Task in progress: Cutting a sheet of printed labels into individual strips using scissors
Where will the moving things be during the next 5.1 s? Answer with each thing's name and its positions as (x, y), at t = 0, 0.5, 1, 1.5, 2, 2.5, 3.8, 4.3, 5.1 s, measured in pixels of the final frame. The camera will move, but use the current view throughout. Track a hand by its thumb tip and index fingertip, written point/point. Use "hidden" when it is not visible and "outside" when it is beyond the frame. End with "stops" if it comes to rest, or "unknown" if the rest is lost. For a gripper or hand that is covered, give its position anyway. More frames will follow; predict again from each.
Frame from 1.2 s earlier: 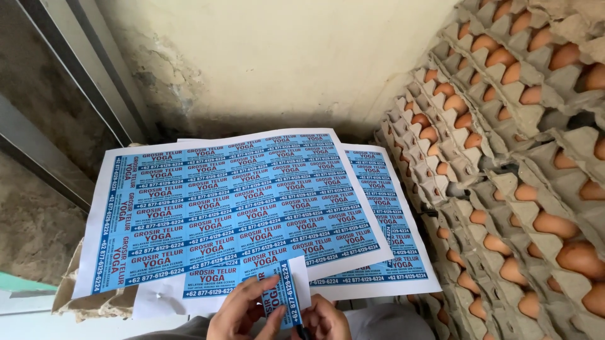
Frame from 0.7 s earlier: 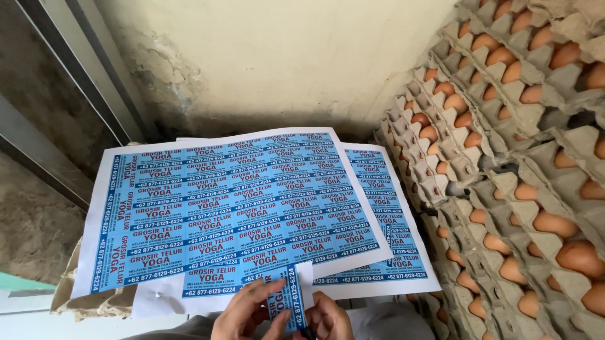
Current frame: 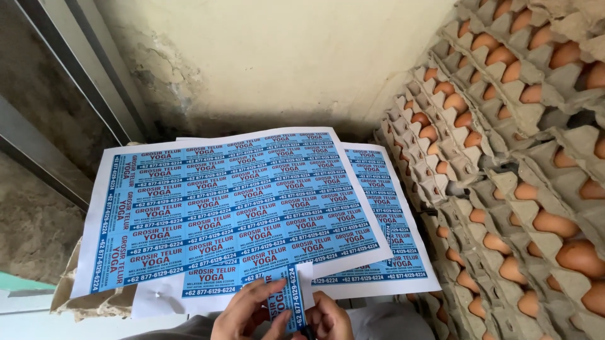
black-handled scissors: (308, 331) (311, 329) (312, 328) (312, 326) (378, 308) (434, 306) (409, 305) (397, 338) (397, 331)
small blue label piece: (286, 299) (289, 299) (291, 301) (291, 300) (290, 300) (397, 239) (397, 246) stops
white paper offcut strip: (306, 285) (310, 285) (312, 287) (223, 228) (223, 228) (223, 228) hidden hidden hidden
left hand: (292, 314)/(283, 285) (295, 314)/(289, 286) (297, 316)/(293, 289) (295, 316)/(291, 289) (295, 313)/(281, 287) (404, 254)/(409, 233) outside unknown
right hand: (303, 300)/(292, 302) (289, 320)/(294, 301) (293, 321)/(294, 296) (294, 327)/(300, 311) (362, 313)/(370, 292) (420, 298)/(434, 294) (391, 302)/(409, 294) (373, 332)/(399, 319) (376, 331)/(396, 314)

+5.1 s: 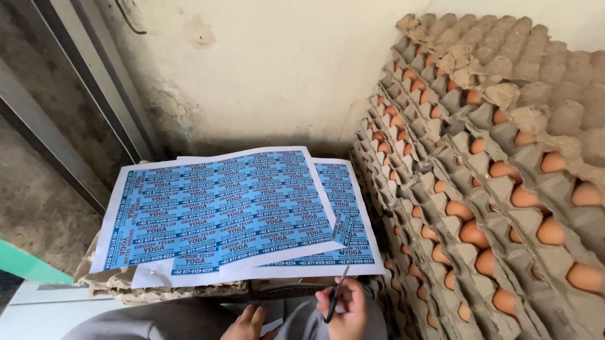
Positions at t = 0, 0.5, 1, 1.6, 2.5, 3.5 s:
black-handled scissors: (336, 294) (330, 303) (341, 247) (336, 232) (342, 273) (362, 264)
partly cut sheet of blue labels: (218, 210) (220, 210) (211, 219) (199, 219) (207, 243) (201, 225)
left hand: (276, 328)/(265, 307) (232, 282)/(237, 258) (218, 284)/(218, 272) (187, 286)/(178, 272) (218, 309)/(218, 284) (226, 267)/(216, 243)
right hand: (319, 294)/(336, 281) (317, 293)/(335, 281) (339, 262)/(345, 238) (334, 248)/(339, 222) (325, 284)/(344, 276) (341, 269)/(367, 255)

